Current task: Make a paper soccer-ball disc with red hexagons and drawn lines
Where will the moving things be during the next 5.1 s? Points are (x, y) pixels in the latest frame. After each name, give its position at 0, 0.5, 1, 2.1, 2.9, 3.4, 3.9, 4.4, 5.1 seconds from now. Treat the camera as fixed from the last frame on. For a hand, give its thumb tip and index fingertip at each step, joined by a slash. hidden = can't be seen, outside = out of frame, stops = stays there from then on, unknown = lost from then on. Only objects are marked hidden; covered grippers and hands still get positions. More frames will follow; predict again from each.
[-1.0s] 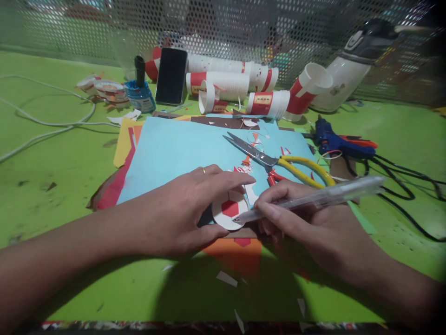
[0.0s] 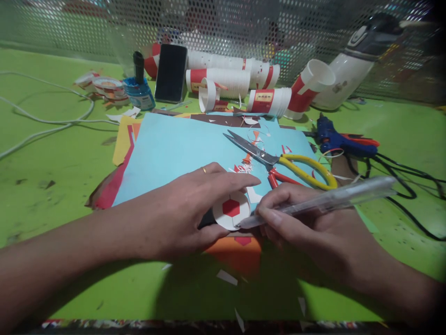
white paper disc with red hexagon: (231, 208) (231, 208) (232, 209) (240, 216) (256, 209) (232, 205) stops
clear silver pen: (315, 204) (317, 203) (317, 205) (350, 197) (352, 218) (384, 168) (319, 194) (311, 200) (311, 200)
left hand: (234, 225)/(260, 186) (240, 226)/(262, 187) (235, 225)/(265, 191) (236, 234)/(266, 151) (256, 244)/(292, 171) (229, 221)/(257, 167) (229, 221)/(252, 173) (229, 219)/(255, 171) (232, 219)/(257, 171)
right hand: (261, 212)/(262, 225) (259, 209)/(261, 222) (261, 215)/(262, 228) (293, 179)/(282, 170) (275, 205)/(276, 185) (332, 156)/(300, 158) (262, 200)/(263, 212) (256, 201)/(257, 213) (255, 202)/(256, 217)

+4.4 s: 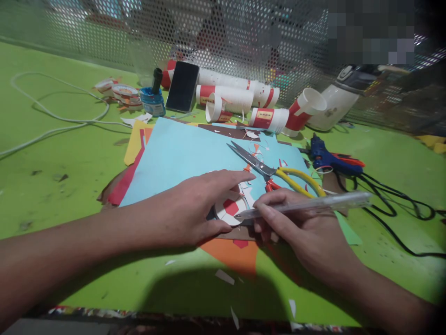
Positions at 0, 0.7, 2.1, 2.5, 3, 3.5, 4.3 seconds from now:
clear silver pen: (303, 207) (304, 206) (305, 208) (305, 209) (306, 209) (316, 196) (308, 204)
left hand: (230, 221)/(256, 179) (233, 221)/(257, 179) (239, 223)/(261, 185) (238, 222)/(260, 185) (238, 223)/(261, 187) (247, 233)/(250, 176) (232, 227)/(249, 170)
right hand: (256, 206)/(257, 216) (255, 206)/(256, 219) (256, 208)/(256, 217) (256, 212)/(258, 223) (260, 209)/(263, 222) (273, 194)/(269, 206) (267, 201)/(261, 214)

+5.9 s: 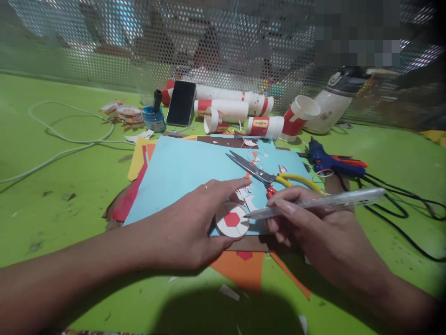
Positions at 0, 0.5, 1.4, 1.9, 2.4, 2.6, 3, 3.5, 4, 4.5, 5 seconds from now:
clear silver pen: (313, 205) (314, 206) (304, 211) (300, 212) (298, 211) (298, 212) (296, 214) (295, 216) (296, 213) (298, 210) (294, 215)
left hand: (228, 235)/(253, 186) (240, 242)/(246, 180) (234, 241)/(246, 180) (232, 239)/(246, 179) (236, 244)/(246, 181) (230, 239)/(246, 179) (229, 235)/(246, 178) stops
right hand: (278, 203)/(273, 212) (276, 204)/(270, 212) (266, 212)/(267, 225) (263, 208)/(263, 219) (265, 208)/(263, 221) (264, 207)/(264, 221) (261, 211)/(261, 224) (258, 212)/(258, 225) (264, 208)/(264, 220) (268, 205)/(266, 216) (258, 214)/(259, 226)

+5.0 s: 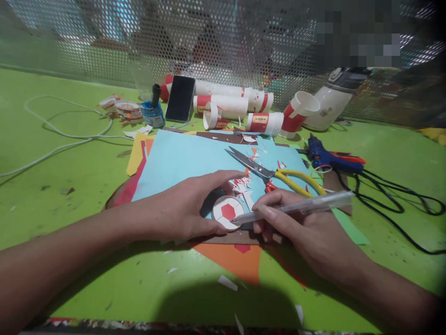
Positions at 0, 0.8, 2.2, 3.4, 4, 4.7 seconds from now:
clear silver pen: (292, 208) (292, 209) (291, 210) (306, 199) (301, 197) (300, 198)
left hand: (226, 228)/(244, 176) (228, 230)/(244, 178) (226, 229)/(245, 178) (227, 230)/(249, 179) (237, 234)/(247, 176) (246, 248)/(250, 177)
right hand: (256, 207)/(258, 219) (257, 205)/(259, 220) (255, 210)/(258, 225) (276, 193)/(270, 202) (274, 191)/(270, 205) (273, 192)/(268, 205)

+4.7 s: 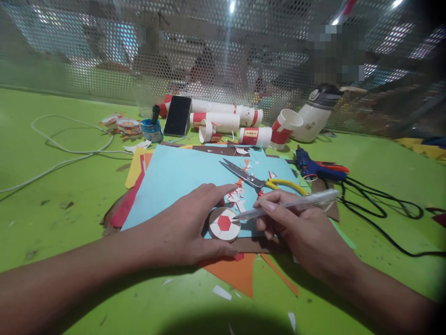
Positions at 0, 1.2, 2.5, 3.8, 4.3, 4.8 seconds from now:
clear silver pen: (285, 206) (282, 213) (290, 201) (279, 215) stops
left hand: (238, 256)/(241, 187) (223, 240)/(238, 186) stops
right hand: (262, 201)/(258, 214) (253, 213)/(254, 223) (270, 193)/(273, 207) (250, 216)/(252, 225) stops

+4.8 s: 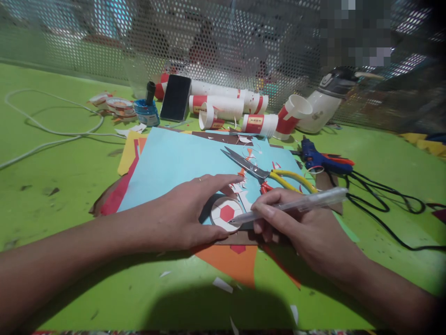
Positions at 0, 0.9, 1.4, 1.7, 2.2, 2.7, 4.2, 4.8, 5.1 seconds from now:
clear silver pen: (288, 207) (289, 210) (290, 213) (290, 214) (304, 193) (299, 195) (297, 196) (296, 199) (296, 200)
left hand: (225, 230)/(241, 179) (227, 233)/(246, 184) (230, 231)/(255, 187) (225, 231)/(257, 191) (232, 240)/(246, 181) (229, 227)/(244, 175) (225, 230)/(242, 176) (234, 241)/(246, 183) (226, 231)/(242, 179)
right hand: (254, 205)/(256, 216) (254, 210)/(256, 223) (255, 215)/(260, 230) (255, 215)/(258, 230) (277, 187)/(275, 197) (273, 186)/(270, 197) (270, 191)/(268, 202) (265, 197)/(266, 210) (265, 199)/(264, 210)

